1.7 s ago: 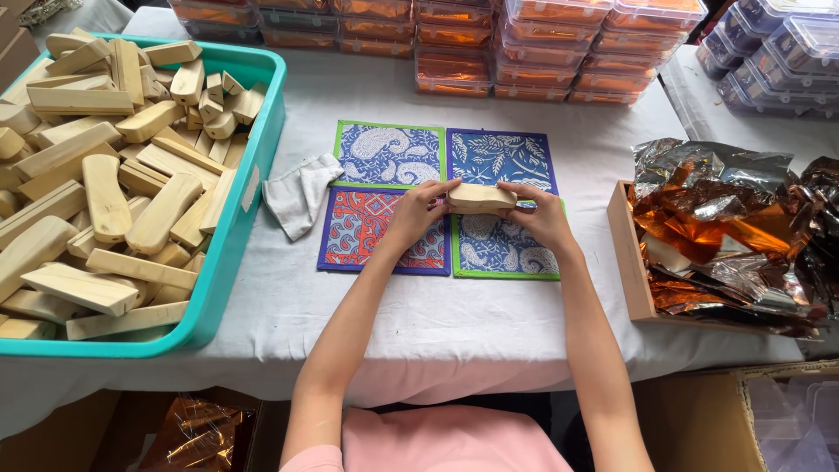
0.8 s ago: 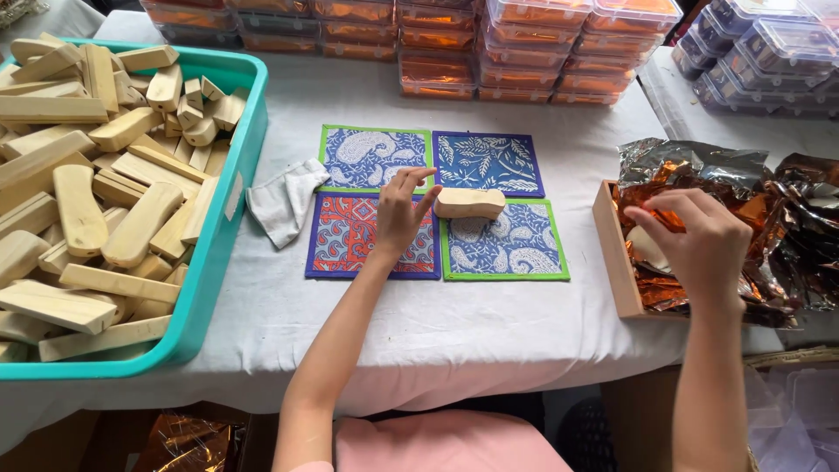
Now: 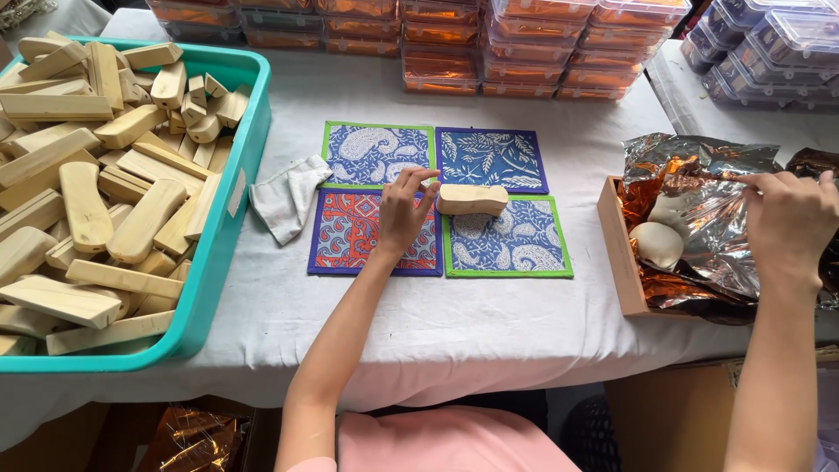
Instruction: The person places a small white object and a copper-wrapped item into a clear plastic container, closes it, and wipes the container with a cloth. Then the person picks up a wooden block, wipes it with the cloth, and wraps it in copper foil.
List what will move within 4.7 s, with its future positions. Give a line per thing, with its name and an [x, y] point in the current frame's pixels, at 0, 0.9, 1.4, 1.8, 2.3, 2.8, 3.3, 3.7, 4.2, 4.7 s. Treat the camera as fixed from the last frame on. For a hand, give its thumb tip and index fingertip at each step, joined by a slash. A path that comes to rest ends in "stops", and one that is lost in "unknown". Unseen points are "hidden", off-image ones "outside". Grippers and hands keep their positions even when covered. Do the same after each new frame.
stacked pair of wooden blocks: [472, 199] [472, 199] [472, 199] [472, 199] [472, 199] [472, 199] [472, 199] [476, 201] [506, 177] [518, 160]
copper and silver foil sheet: [718, 181] [504, 102] [448, 153] [490, 110] [447, 146] [461, 167] [437, 166] [428, 144] [411, 174] [422, 165]
left hand: [439, 185]/[437, 174] [441, 184]/[427, 158] [435, 186]/[419, 152] [440, 183]/[417, 158] [462, 196]/[434, 162] [467, 201]/[441, 157] [455, 196]/[460, 181] [449, 187]/[449, 175] [462, 211]/[453, 205] [447, 207]/[447, 183]
right hand: [746, 185]/[747, 180] [510, 167]/[510, 160] [498, 183]/[496, 173] [522, 181]/[526, 164] [496, 188]/[492, 174] [501, 187]/[510, 168] [502, 179]/[506, 168] [480, 217]/[481, 185] [506, 197]/[520, 169] [518, 177]/[530, 156]

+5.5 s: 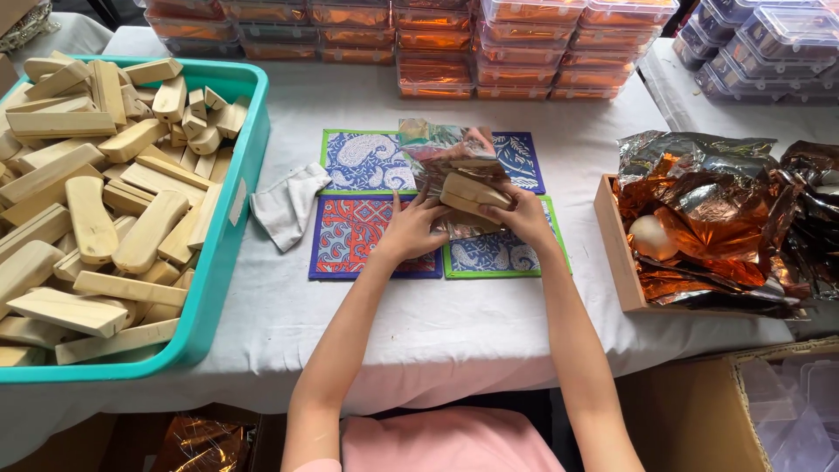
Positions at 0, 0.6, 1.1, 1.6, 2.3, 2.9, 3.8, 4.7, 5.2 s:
copper and silver foil sheet: [452, 168] [458, 175] [450, 177] [454, 190] [457, 183] [450, 180] [454, 190] [454, 165] [465, 181]
left hand: [447, 236]/[450, 210] [448, 222]/[449, 185] [457, 224]/[445, 197] [456, 225]/[444, 194] [456, 224]/[445, 193] [460, 227]/[443, 196] [469, 242]/[458, 230] [453, 223]/[451, 199] [448, 207]/[441, 199]
right hand: [480, 209]/[484, 183] [483, 210]/[486, 189] [481, 224]/[488, 179] [482, 221]/[490, 176] [483, 221]/[490, 185] [486, 219]/[490, 185] [484, 219]/[486, 186] [482, 221]/[482, 189] [482, 208]/[487, 207]

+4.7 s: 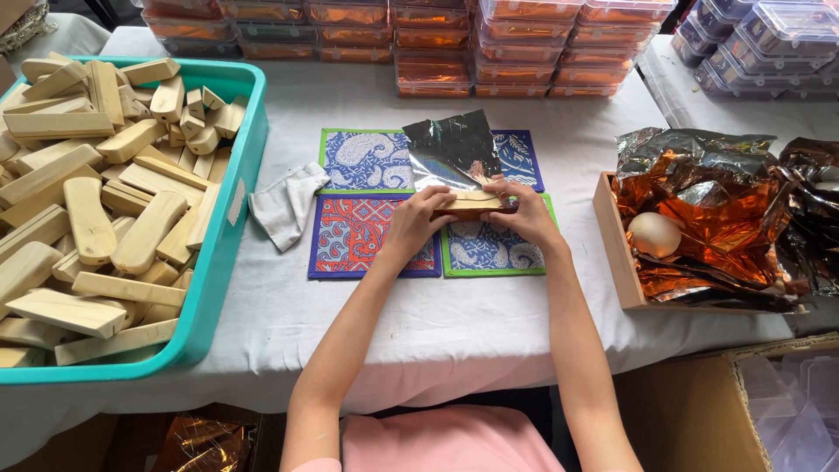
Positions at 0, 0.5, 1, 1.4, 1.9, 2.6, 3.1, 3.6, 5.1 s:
copper and silver foil sheet: [455, 161] [466, 178] [463, 185] [465, 186] [464, 187] [460, 201] [464, 204] [465, 201] [464, 195]
left hand: [454, 219]/[452, 196] [448, 204]/[441, 195] [448, 200]/[438, 198] [451, 201]/[445, 189] [465, 223]/[456, 207] [460, 226]/[456, 198] [450, 232]/[456, 196] stops
right hand: [482, 218]/[483, 186] [483, 205]/[488, 204] [488, 199]/[487, 207] [487, 199]/[484, 202] [492, 186]/[489, 189] [470, 235]/[467, 198] [480, 197]/[485, 185] [499, 185]/[490, 177] [476, 233]/[475, 199]

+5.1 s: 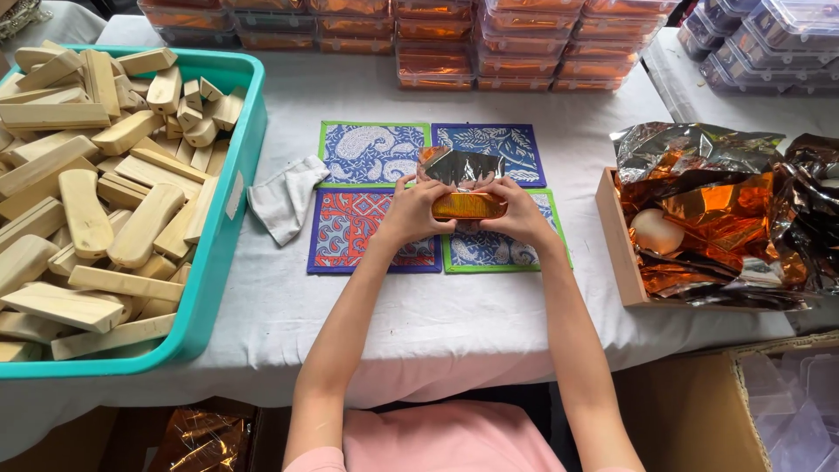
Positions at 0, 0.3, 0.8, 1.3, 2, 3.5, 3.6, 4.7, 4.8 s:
copper and silver foil sheet: [465, 190] [465, 198] [463, 200] [463, 199] [465, 200] [472, 207] stops
left hand: [454, 224]/[452, 193] [455, 227]/[447, 198] [432, 184]/[423, 173] [438, 188]/[428, 166] [446, 195]/[432, 162] [461, 223]/[460, 191] [461, 222]/[460, 193] [453, 219]/[462, 195] [453, 216]/[461, 196]
right hand: [477, 228]/[476, 194] [477, 231]/[481, 197] [477, 232]/[483, 200] [478, 233]/[485, 197] [485, 198]/[487, 185] [479, 212]/[483, 172] [476, 217]/[478, 177] [482, 199]/[481, 192] [483, 197]/[483, 189]

